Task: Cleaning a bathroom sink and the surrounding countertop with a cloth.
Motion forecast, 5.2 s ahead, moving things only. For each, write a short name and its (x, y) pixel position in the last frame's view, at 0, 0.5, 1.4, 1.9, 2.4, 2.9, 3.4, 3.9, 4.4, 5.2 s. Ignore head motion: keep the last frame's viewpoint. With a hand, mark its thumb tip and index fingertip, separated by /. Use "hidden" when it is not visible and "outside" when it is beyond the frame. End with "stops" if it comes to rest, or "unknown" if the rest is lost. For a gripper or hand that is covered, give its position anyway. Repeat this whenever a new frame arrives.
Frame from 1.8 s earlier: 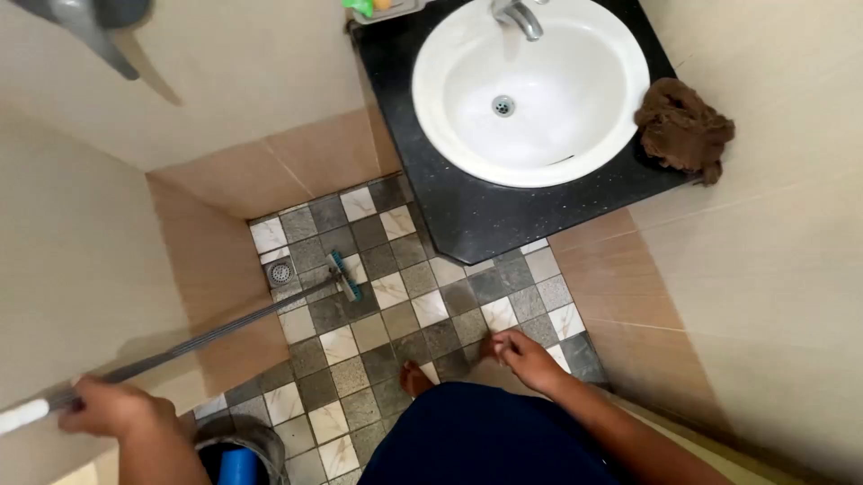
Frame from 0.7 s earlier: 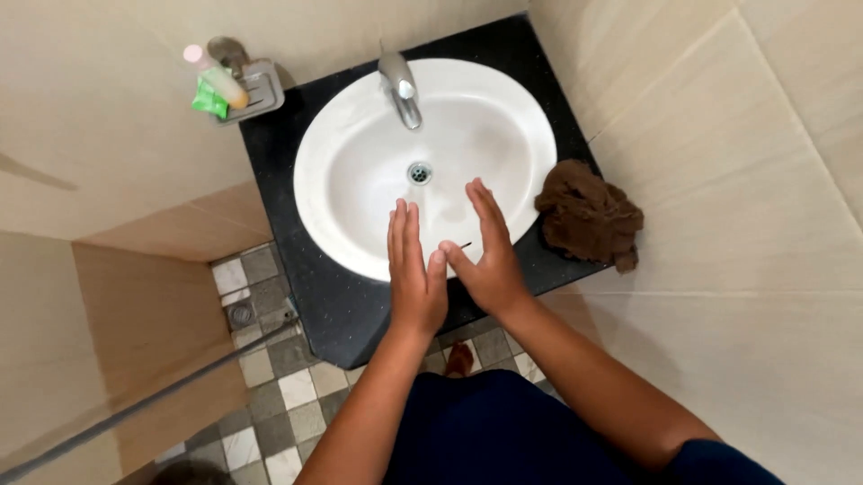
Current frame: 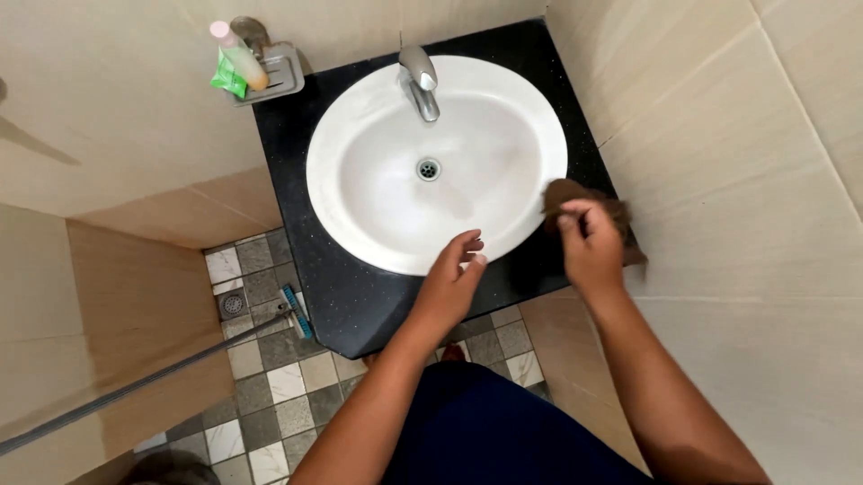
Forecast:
brown cloth: (591, 216) (476, 269) (471, 298) (448, 272) (434, 289) (449, 283) (565, 231) (422, 283) (416, 278) (535, 249)
left hand: (481, 257)/(474, 228) (454, 267)/(459, 240) (403, 289)/(407, 269) (382, 271)/(382, 242) (391, 346)/(393, 307) (343, 326)/(325, 294) (361, 327)/(340, 294) (351, 332)/(334, 297) (337, 310)/(320, 285) (320, 300)/(292, 283)
right hand: (562, 217)/(563, 206) (499, 271)/(505, 242) (524, 268)/(513, 231) (498, 230)/(487, 207) (456, 316)/(457, 287) (423, 320)/(408, 283) (538, 252)/(559, 210) (370, 328)/(376, 291) (394, 321)/(391, 289) (490, 284)/(494, 257)

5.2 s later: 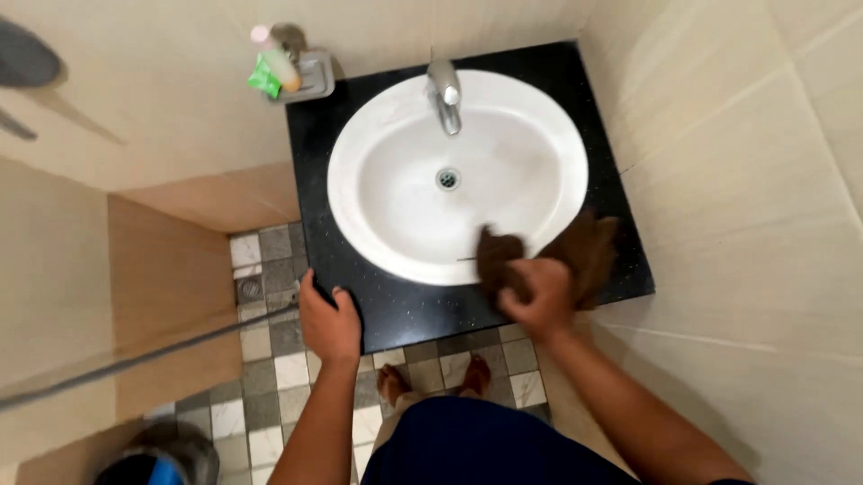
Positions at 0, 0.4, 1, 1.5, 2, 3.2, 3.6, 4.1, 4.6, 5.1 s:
brown cloth: (550, 261) (431, 294) (544, 264) (492, 285) (490, 281) (445, 291) (583, 250) (518, 283) (481, 287) (579, 270)
left hand: (333, 292)/(308, 273) (332, 294)/(306, 275) (331, 297)/(307, 276) (332, 294)/(307, 274) (330, 296)/(304, 276) (326, 297)/(308, 277) (327, 296)/(307, 276) (426, 298)/(414, 266) (453, 306)/(440, 269) (573, 290)/(578, 257)
right hand: (502, 292)/(508, 265) (404, 349)/(387, 311) (532, 299)/(537, 265) (442, 328)/(442, 293) (474, 321)/(472, 284) (426, 341)/(419, 303) (567, 282)/(576, 247) (464, 317)/(469, 282) (458, 341)/(457, 293) (576, 285)/(585, 247)

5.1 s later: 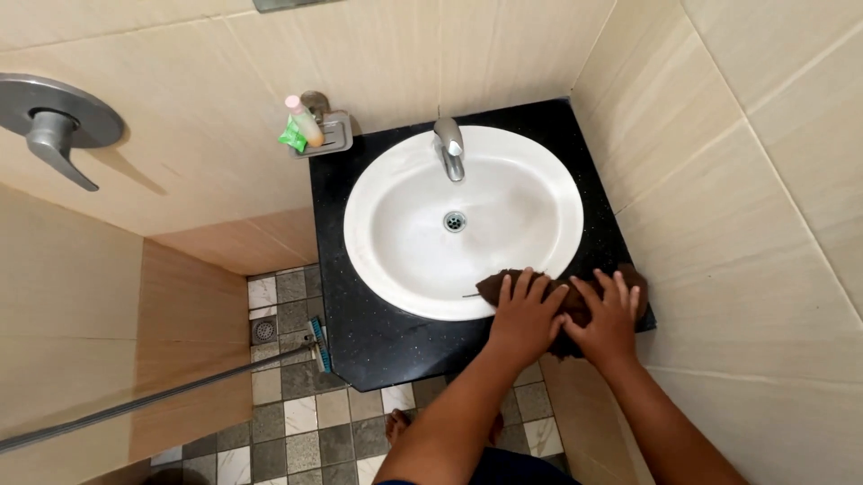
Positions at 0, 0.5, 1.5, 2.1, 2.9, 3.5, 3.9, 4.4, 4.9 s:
brown cloth: (566, 302) (471, 335) (467, 328) (548, 310) (427, 339) (533, 309) (563, 296) (467, 336) (408, 347)
left hand: (561, 321)/(564, 289) (447, 362)/(449, 332) (466, 355)/(462, 329) (534, 329)/(539, 296) (412, 356)/(409, 327) (530, 328)/(531, 295) (555, 305)/(569, 284) (452, 360)/(458, 334) (395, 365)/(400, 341)
right hand: (566, 316)/(572, 279) (458, 361)/(457, 325) (464, 363)/(465, 334) (550, 329)/(550, 293) (430, 357)/(418, 327) (536, 331)/(534, 298) (566, 312)/(566, 279) (460, 359)/(461, 326) (405, 373)/(400, 339)

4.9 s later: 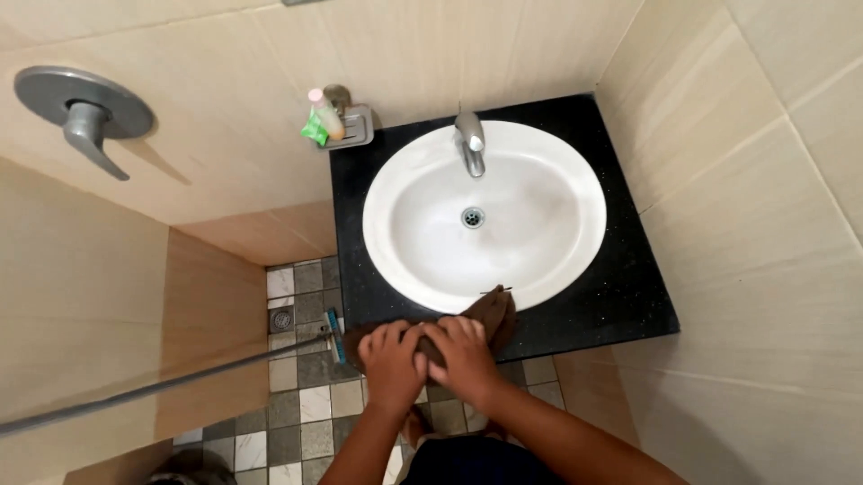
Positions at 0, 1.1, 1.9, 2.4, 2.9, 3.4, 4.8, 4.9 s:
brown cloth: (430, 337) (537, 332) (483, 319) (497, 316) (590, 309) (481, 320) (506, 309) (525, 304)
left hand: (416, 354)/(422, 331) (507, 353)/(524, 332) (456, 342)/(466, 319) (479, 340)/(487, 319) (580, 306)/(591, 300) (463, 340)/(469, 320) (489, 324)/(490, 299) (509, 324)/(509, 298)
right hand: (426, 362)/(423, 329) (534, 356)/(533, 319) (477, 340)/(478, 309) (501, 345)/(495, 308) (603, 322)/(612, 280) (480, 343)/(482, 300) (527, 324)/(518, 290) (548, 320)/(539, 285)

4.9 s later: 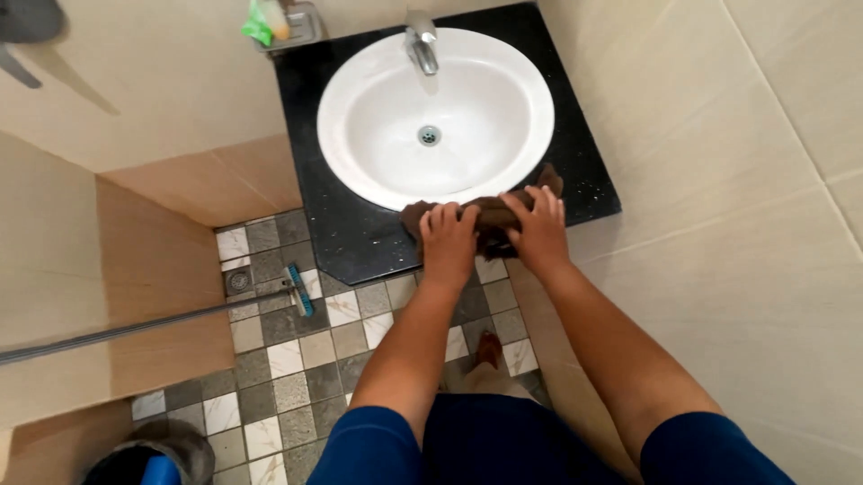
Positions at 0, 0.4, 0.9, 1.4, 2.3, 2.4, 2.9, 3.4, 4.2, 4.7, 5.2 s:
brown cloth: (488, 218) (497, 221) (435, 244) (498, 217) (409, 242) (379, 250) (437, 239) (535, 211) (410, 243) (495, 221) (521, 213)
left hand: (474, 239)/(473, 212) (472, 243)/(480, 221) (407, 269)/(412, 244) (475, 235)/(483, 211) (377, 250)/(389, 232) (349, 256)/(359, 236) (419, 252)/(422, 223) (508, 253)/(519, 219) (397, 261)/(377, 241) (498, 239)/(487, 207) (491, 234)/(505, 218)
right hand: (510, 233)/(501, 199) (514, 243)/(510, 205) (450, 267)/(442, 232) (526, 234)/(511, 196) (420, 265)/(422, 227) (395, 271)/(391, 230) (466, 261)/(459, 223) (535, 218)/(551, 183) (411, 275)/(406, 237) (518, 234)/(505, 204) (531, 229)/(533, 198)

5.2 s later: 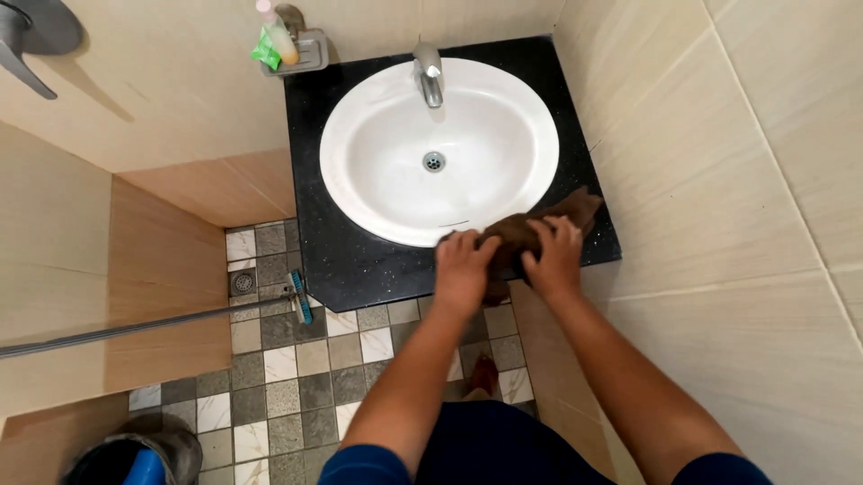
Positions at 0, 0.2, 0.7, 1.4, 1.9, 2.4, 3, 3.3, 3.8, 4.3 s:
brown cloth: (516, 237) (452, 254) (358, 251) (449, 228) (453, 226) (381, 238) (379, 244) (426, 236) (446, 226) (390, 232)
left hand: (483, 258)/(498, 242) (417, 266)/(433, 251) (338, 263)/(327, 237) (469, 227)/(469, 201) (447, 242)/(439, 220) (371, 266)/(360, 236) (443, 245)/(434, 209) (486, 249)/(483, 206) (482, 244)/(483, 205) (384, 259)/(388, 224)
right hand: (527, 253)/(530, 222) (470, 275)/(472, 242) (378, 277)/(363, 237) (506, 225)/(497, 195) (478, 243)/(474, 209) (403, 263)/(390, 223) (441, 246)/(429, 217) (511, 235)/(492, 205) (511, 238)/(506, 200) (417, 260)/(407, 220)

